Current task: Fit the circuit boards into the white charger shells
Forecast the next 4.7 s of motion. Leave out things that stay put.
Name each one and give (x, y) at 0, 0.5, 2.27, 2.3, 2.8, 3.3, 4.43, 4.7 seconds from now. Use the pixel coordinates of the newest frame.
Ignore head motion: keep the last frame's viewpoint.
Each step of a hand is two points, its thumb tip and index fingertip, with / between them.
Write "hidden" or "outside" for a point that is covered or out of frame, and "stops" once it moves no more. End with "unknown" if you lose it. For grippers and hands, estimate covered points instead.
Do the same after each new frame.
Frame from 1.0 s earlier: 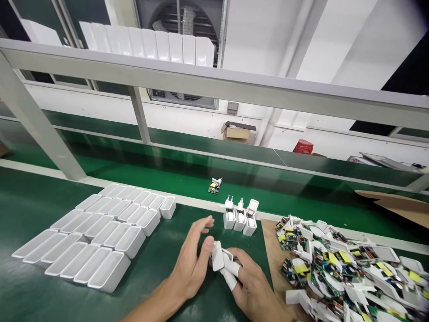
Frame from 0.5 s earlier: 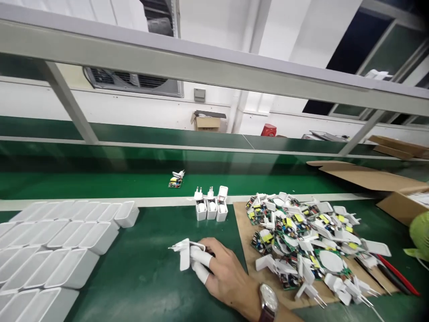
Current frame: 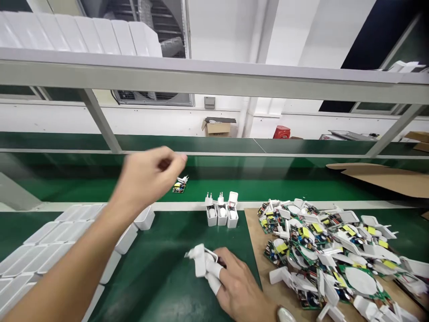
white charger with plug cap: (202, 260) (190, 255) (222, 253) (221, 253) (195, 219) (194, 207) (182, 172) (169, 177)
row of three white chargers: (222, 214) (222, 214) (222, 214) (222, 214) (222, 214) (210, 214) (194, 174) (183, 177)
circuit board with plug cap: (180, 185) (184, 175) (251, 245) stops
white charger shell: (145, 217) (145, 217) (145, 217) (145, 217) (145, 217) (145, 217) (145, 217) (155, 221)
right hand: (217, 271)/(204, 267) (221, 278)/(210, 270) (213, 251)/(204, 261) (214, 250)/(205, 259) (228, 235)/(233, 217) (221, 228)/(222, 211) unknown

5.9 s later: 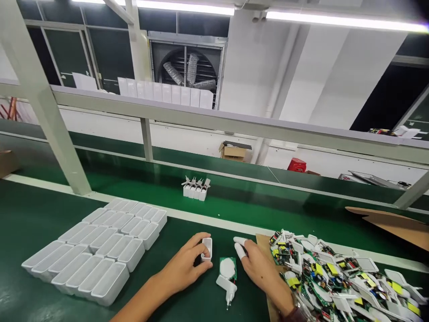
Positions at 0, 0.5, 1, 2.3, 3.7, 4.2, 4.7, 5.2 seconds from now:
circuit board with plug cap: (228, 272) (224, 269) (237, 252) (225, 261) stops
white charger shell: (206, 250) (208, 254) (209, 251) (214, 259) (218, 261) stops
left hand: (206, 263)/(207, 262) (207, 269)/(212, 237) (208, 263)/(212, 235) (209, 268)/(219, 234) (211, 270)/(224, 236) stops
right hand: (239, 251)/(232, 245) (233, 284)/(226, 260) (239, 256)/(238, 261) (238, 280)/(235, 247) (239, 275)/(235, 246) stops

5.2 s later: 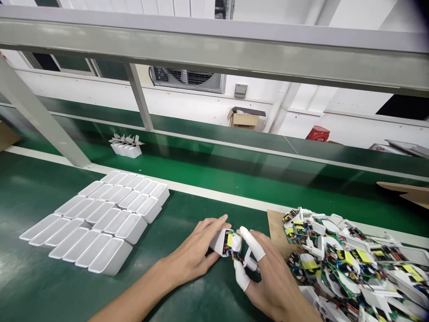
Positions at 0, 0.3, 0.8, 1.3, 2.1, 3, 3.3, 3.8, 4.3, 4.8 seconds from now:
white charger shell: (220, 242) (220, 242) (220, 243) (221, 241) (214, 243) (223, 237) (224, 240) (225, 242) (231, 248) (219, 230)
left hand: (216, 247)/(228, 216) (216, 247)/(229, 216) (215, 248)/(228, 216) (216, 247)/(229, 217) (222, 244)/(226, 227) (219, 236)/(221, 213) (215, 231)/(223, 221) (222, 245)/(217, 208) (237, 264)/(228, 222) (220, 235)/(218, 209)
right hand: (246, 257)/(243, 229) (246, 257)/(243, 229) (246, 256)/(243, 230) (245, 255)/(240, 229) (230, 260)/(218, 245) (234, 252)/(224, 237) (232, 253)/(223, 242) (230, 248)/(224, 239) (235, 242)/(224, 244) (236, 259)/(230, 237)

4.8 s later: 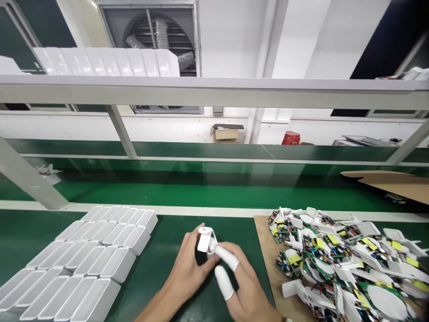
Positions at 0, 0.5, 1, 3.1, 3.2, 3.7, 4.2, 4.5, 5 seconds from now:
white charger shell: (208, 245) (235, 224) stops
white charger shell: (138, 240) (138, 240) (136, 243) (202, 255) (202, 255) (202, 256) (204, 257) (206, 262) (207, 264)
circuit board with plug cap: hidden hidden hidden (225, 286) (225, 286) (221, 281) (220, 262) (216, 265) (216, 263)
left hand: (212, 251)/(206, 225) (237, 236)/(234, 211) (149, 229)/(140, 238) (201, 271)/(201, 236) (200, 271)/(199, 233) (200, 270)/(199, 232) (201, 271)/(200, 232) (202, 273)/(205, 235) (202, 273)/(206, 236)
right hand: (225, 270)/(216, 249) (211, 284)/(202, 276) (209, 309)/(198, 303) (242, 304)/(226, 267) (242, 298)/(224, 263) (236, 295)/(222, 269) (237, 271)/(229, 248) (238, 278)/(226, 255) (239, 279)/(226, 255)

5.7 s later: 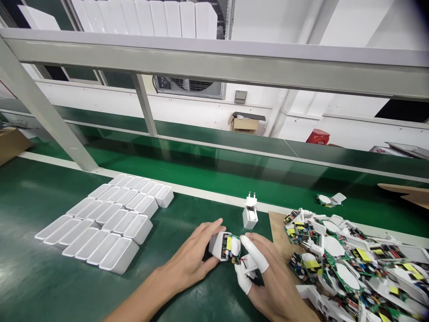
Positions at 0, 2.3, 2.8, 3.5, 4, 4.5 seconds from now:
white charger shell: (218, 245) hidden hidden (227, 252) (229, 250) (235, 256)

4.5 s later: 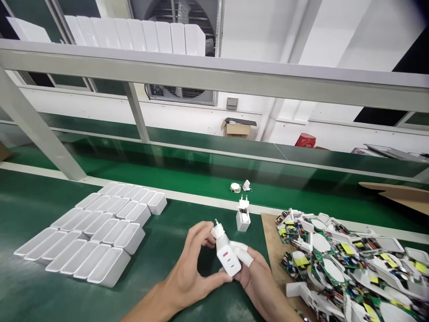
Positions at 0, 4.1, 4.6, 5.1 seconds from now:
white charger shell: (229, 259) hidden hidden (234, 218)
white charger shell: (158, 203) hidden hidden (210, 241)

